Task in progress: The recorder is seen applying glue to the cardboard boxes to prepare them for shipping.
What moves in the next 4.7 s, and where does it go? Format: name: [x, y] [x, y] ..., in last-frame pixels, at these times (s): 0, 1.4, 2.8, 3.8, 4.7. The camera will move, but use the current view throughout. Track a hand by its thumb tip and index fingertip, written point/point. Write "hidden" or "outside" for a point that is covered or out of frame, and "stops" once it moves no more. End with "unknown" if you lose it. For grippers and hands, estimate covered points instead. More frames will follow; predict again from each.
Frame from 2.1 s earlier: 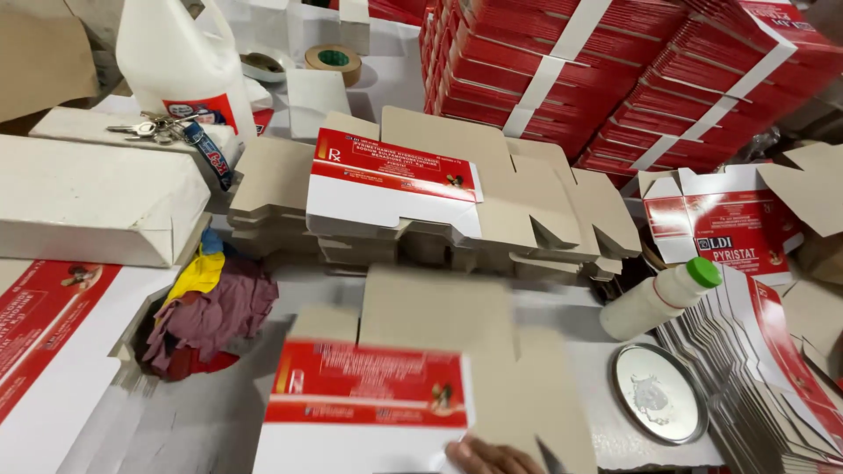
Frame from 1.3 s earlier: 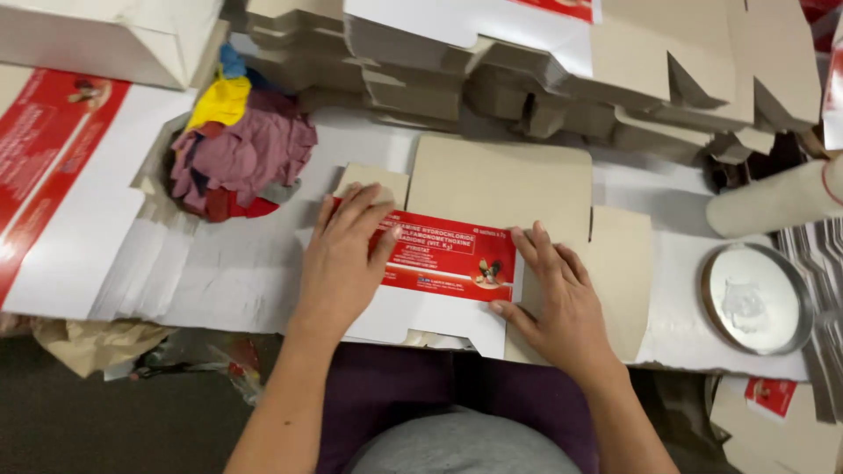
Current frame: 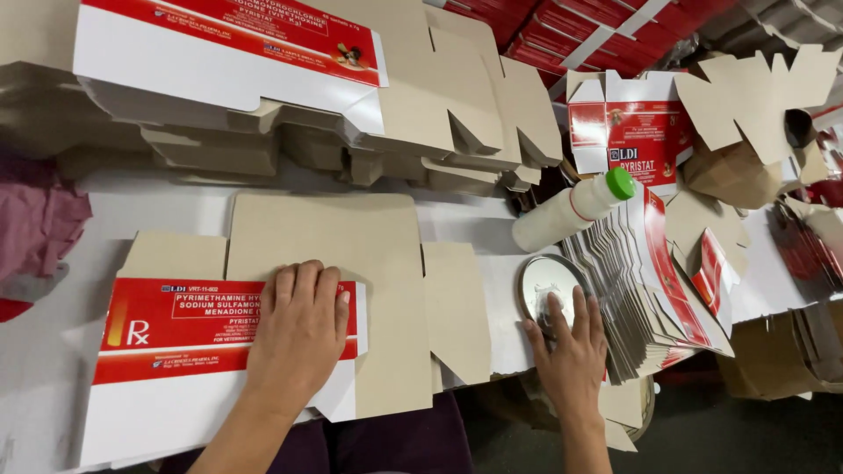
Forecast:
red and white flat carton: [300, 305] [324, 310] [304, 314] [291, 322] [299, 320]
red and white flat carton: [316, 46] [316, 46] [316, 46] [316, 46] [327, 71]
left hand: [344, 301]/[331, 276] [342, 306]/[344, 276] [344, 311]/[345, 282] [394, 445]/[373, 395] [380, 356]/[364, 282]
right hand: [528, 326]/[550, 297] [406, 384]/[373, 360] [371, 335]/[397, 266] [384, 325]/[388, 272] [407, 162]/[389, 77]

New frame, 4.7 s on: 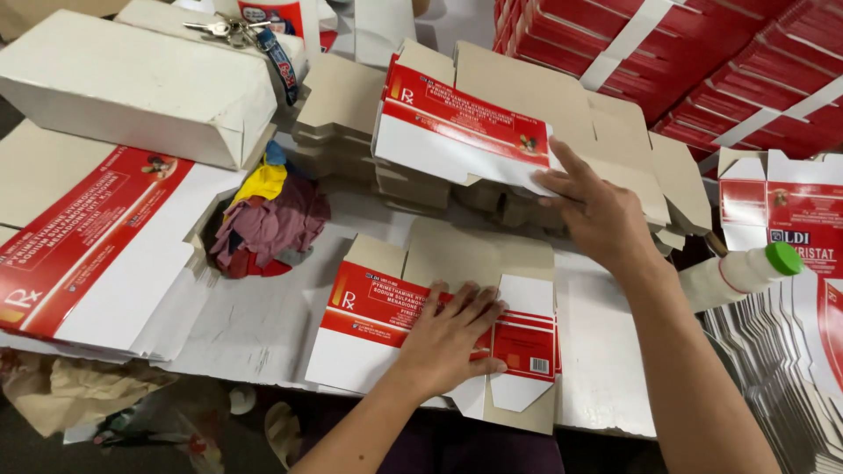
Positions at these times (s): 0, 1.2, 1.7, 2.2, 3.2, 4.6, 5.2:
red and white flat carton: [507, 134] [465, 314] [462, 314] [443, 315] [451, 324] [462, 318] [458, 321]
left hand: [504, 371]/[498, 303] [405, 301]/[395, 277] [412, 309]/[397, 277] [469, 311]/[465, 289] [482, 318]/[472, 300] [486, 314]/[476, 295] [475, 314]/[476, 298]
right hand: [558, 205]/[557, 140] [478, 382]/[522, 302] [475, 391]/[520, 303] [494, 381]/[547, 309] [654, 392]/[690, 382] [518, 401]/[499, 365] [616, 384]/[652, 343]

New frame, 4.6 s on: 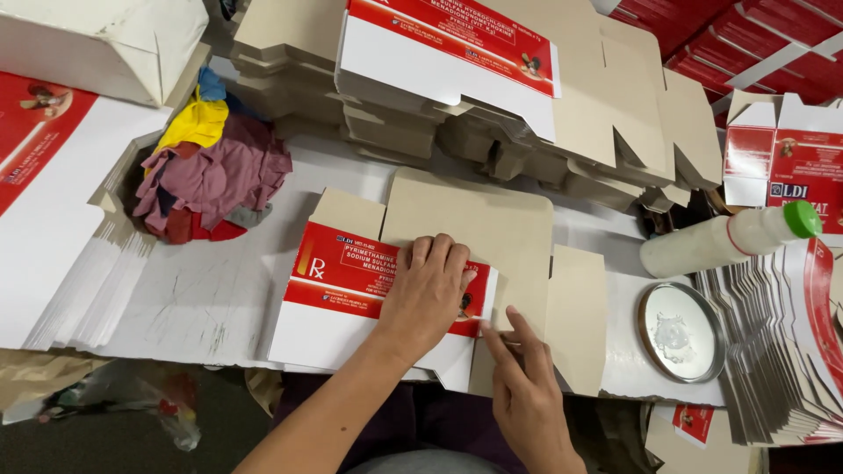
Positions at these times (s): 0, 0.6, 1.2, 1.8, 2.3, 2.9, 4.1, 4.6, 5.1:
red and white flat carton: [445, 279] [440, 281] [420, 280] [426, 274] [427, 274] [426, 276] [425, 282] [420, 286] [308, 254]
red and white flat carton: [501, 59] [501, 59] [501, 59] [501, 59] [501, 59] [501, 59] [501, 59] [501, 59] [537, 48]
left hand: [472, 273]/[461, 253] [459, 274]/[460, 255] [460, 276]/[458, 260] [476, 278]/[461, 254] [475, 271]/[458, 250] [471, 263]/[457, 248] [487, 333]/[477, 269] [489, 343]/[483, 276] [492, 346]/[483, 274]
right hand: [503, 364]/[485, 329] [604, 344]/[645, 302] [491, 311]/[515, 258] [450, 351]/[515, 252] [449, 353]/[515, 253] [448, 351]/[515, 254] [504, 307]/[518, 259] [507, 306]/[528, 253] [552, 151]/[577, 71]

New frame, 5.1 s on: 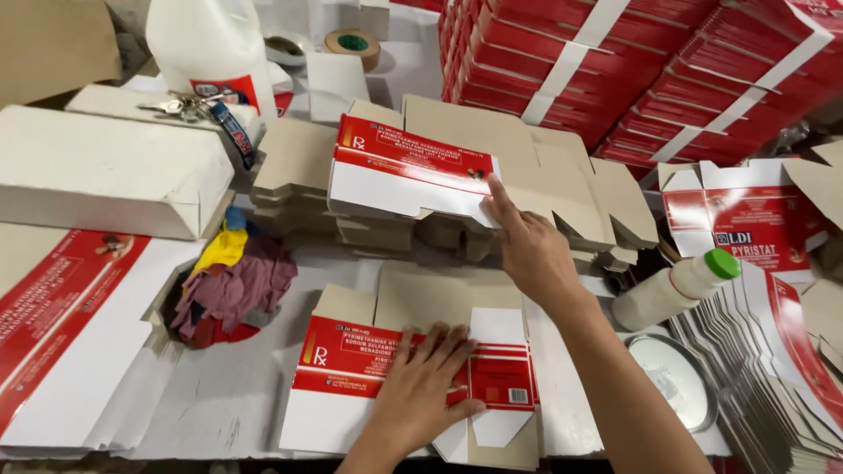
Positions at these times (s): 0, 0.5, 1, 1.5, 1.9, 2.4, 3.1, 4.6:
red and white flat carton: [461, 165] [449, 359] [443, 352] [440, 353] [440, 350] [421, 351] [431, 357] [439, 354]
left hand: [485, 409]/[468, 341] [436, 403]/[425, 362] [306, 309]/[311, 284] [381, 344]/[367, 314] [381, 348]/[367, 313] [458, 348]/[449, 324] [463, 348]/[454, 327] [464, 346]/[456, 330]
right hand: [502, 230]/[500, 172] [490, 446]/[485, 400] [471, 384]/[491, 326] [455, 415]/[488, 327] [450, 420]/[485, 327] [569, 393]/[608, 358] [633, 389]/[661, 367] [506, 433]/[480, 399]

